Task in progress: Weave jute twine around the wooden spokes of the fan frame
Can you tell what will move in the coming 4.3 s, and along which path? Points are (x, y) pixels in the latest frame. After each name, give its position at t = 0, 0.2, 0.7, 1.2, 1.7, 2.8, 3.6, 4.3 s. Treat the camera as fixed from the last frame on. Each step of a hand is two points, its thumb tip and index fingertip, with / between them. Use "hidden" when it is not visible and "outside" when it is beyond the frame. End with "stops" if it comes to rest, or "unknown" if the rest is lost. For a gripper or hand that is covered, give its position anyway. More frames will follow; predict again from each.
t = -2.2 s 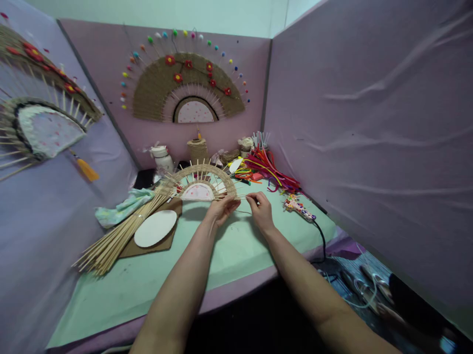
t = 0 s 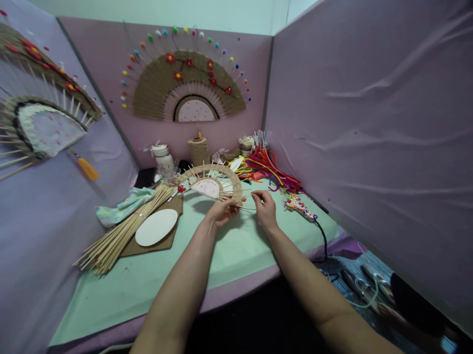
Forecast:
small woven fan frame with wooden spokes: (211, 180) (211, 179) (217, 177) (222, 180) (225, 183) (227, 185) (212, 175) (191, 181)
loose strand of jute twine: (249, 197) (249, 197) (246, 200) (248, 199) (251, 198) (249, 196) (240, 196) (213, 195)
left hand: (239, 203)/(242, 198) (240, 204)/(242, 198) (237, 211)/(240, 206) (235, 212)/(239, 205) (240, 211)/(246, 198) (235, 205)/(241, 199) (218, 202)/(221, 193) (200, 209)/(201, 199)
right hand: (254, 194)/(252, 195) (255, 193)/(255, 195) (250, 196)/(251, 199) (247, 198)/(249, 201) (251, 195)/(252, 198) (251, 196)/(252, 194) (244, 196)/(242, 198) (207, 194)/(206, 200)

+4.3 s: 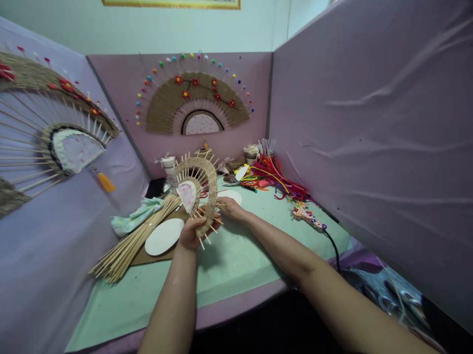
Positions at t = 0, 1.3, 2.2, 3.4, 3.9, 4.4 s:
small woven fan frame with wooden spokes: (197, 192) (235, 222) (233, 226) stops
spool of jute twine: (205, 156) (205, 156) (205, 156) (212, 150) (217, 167) (210, 183)
loose strand of jute twine: (219, 205) (253, 205) (249, 196) (251, 199) (255, 193) (257, 193)
left hand: (206, 219)/(207, 209) (226, 216)/(221, 211) (211, 175)/(201, 168) (211, 150)/(201, 144) (195, 156)/(192, 153) (192, 174)/(185, 167)
right hand: (213, 204)/(212, 209) (253, 196)/(248, 192) (255, 192)/(250, 185) (251, 183)/(249, 177) (264, 169)/(251, 167) (273, 167)/(268, 176)

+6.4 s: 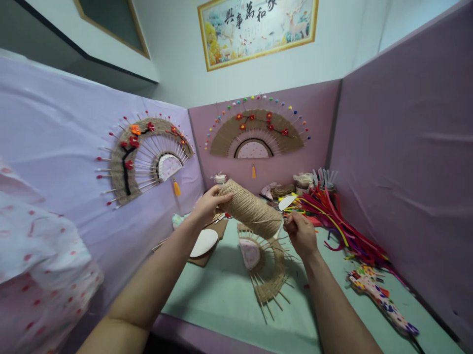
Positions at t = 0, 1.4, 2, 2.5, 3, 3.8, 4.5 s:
spool of jute twine: (251, 208) (248, 210) (229, 221) (244, 192) (241, 190) (237, 188) (231, 179)
loose strand of jute twine: (287, 241) (291, 244) (299, 251) (291, 255) (300, 248) (292, 255) (292, 256)
left hand: (234, 194)/(229, 191) (235, 195)/(231, 190) (211, 189)/(216, 187) (219, 187)/(217, 187) unknown
right hand: (294, 212)/(293, 222) (312, 208)/(306, 222) (345, 216)/(343, 225) (282, 214)/(273, 206) (259, 225)/(256, 219) (317, 210)/(310, 221) (299, 219)/(300, 216)

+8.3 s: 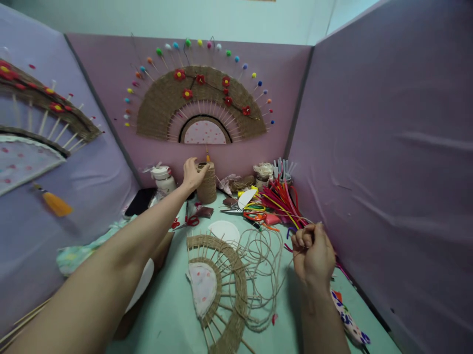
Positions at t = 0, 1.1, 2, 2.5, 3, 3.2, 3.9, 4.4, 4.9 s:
small woven fan frame with wooden spokes: (217, 287) (216, 276) (156, 243) (169, 245) (177, 247) (180, 247) (184, 243) (187, 243) (191, 251)
spool of jute twine: (206, 183) (168, 224) stops
loose strand of jute twine: (262, 270) (266, 257) (241, 268) (238, 307) (247, 300) (250, 299) (241, 297) stops
left hand: (208, 167)/(199, 160) (204, 270)/(198, 259) (146, 253)/(142, 241) (159, 253)/(157, 241) (173, 260)/(175, 243) (189, 274)/(199, 264) (190, 276)/(209, 258) (190, 282)/(209, 262) (184, 287)/(204, 273)
right hand: (320, 220)/(308, 229) (217, 274)/(223, 244) (258, 233)/(268, 222) (211, 291)/(202, 282) (207, 277)/(213, 274) (210, 275)/(216, 273) (227, 259)/(235, 263) (235, 255)/(237, 256) (232, 256)/(233, 257)

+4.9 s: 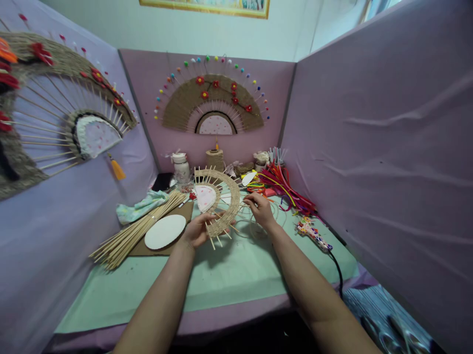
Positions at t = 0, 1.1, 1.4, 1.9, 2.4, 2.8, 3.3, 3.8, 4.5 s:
small woven fan frame with wooden spokes: (217, 199) (216, 201) (220, 203) (219, 203) (219, 205) (221, 207) (222, 210) (217, 220) (228, 226)
loose strand of jute twine: (251, 219) (252, 218) (255, 218) (255, 218) (256, 219) (258, 219) (259, 218) (257, 216) (266, 215)
left hand: (215, 217)/(226, 211) (209, 227)/(220, 220) (209, 228)/(221, 223) (206, 227)/(220, 222) (201, 228)/(216, 219) (201, 228)/(218, 218) (201, 231)/(217, 222) (195, 242)/(216, 226) (210, 256)/(226, 243)
right hand: (245, 199)/(244, 202) (249, 197)/(249, 199) (249, 197)/(249, 201) (252, 196)/(253, 199) (251, 196)/(250, 198) (251, 196)/(249, 195) (253, 194)/(256, 201) (252, 196)/(252, 197) (250, 194)/(250, 198)

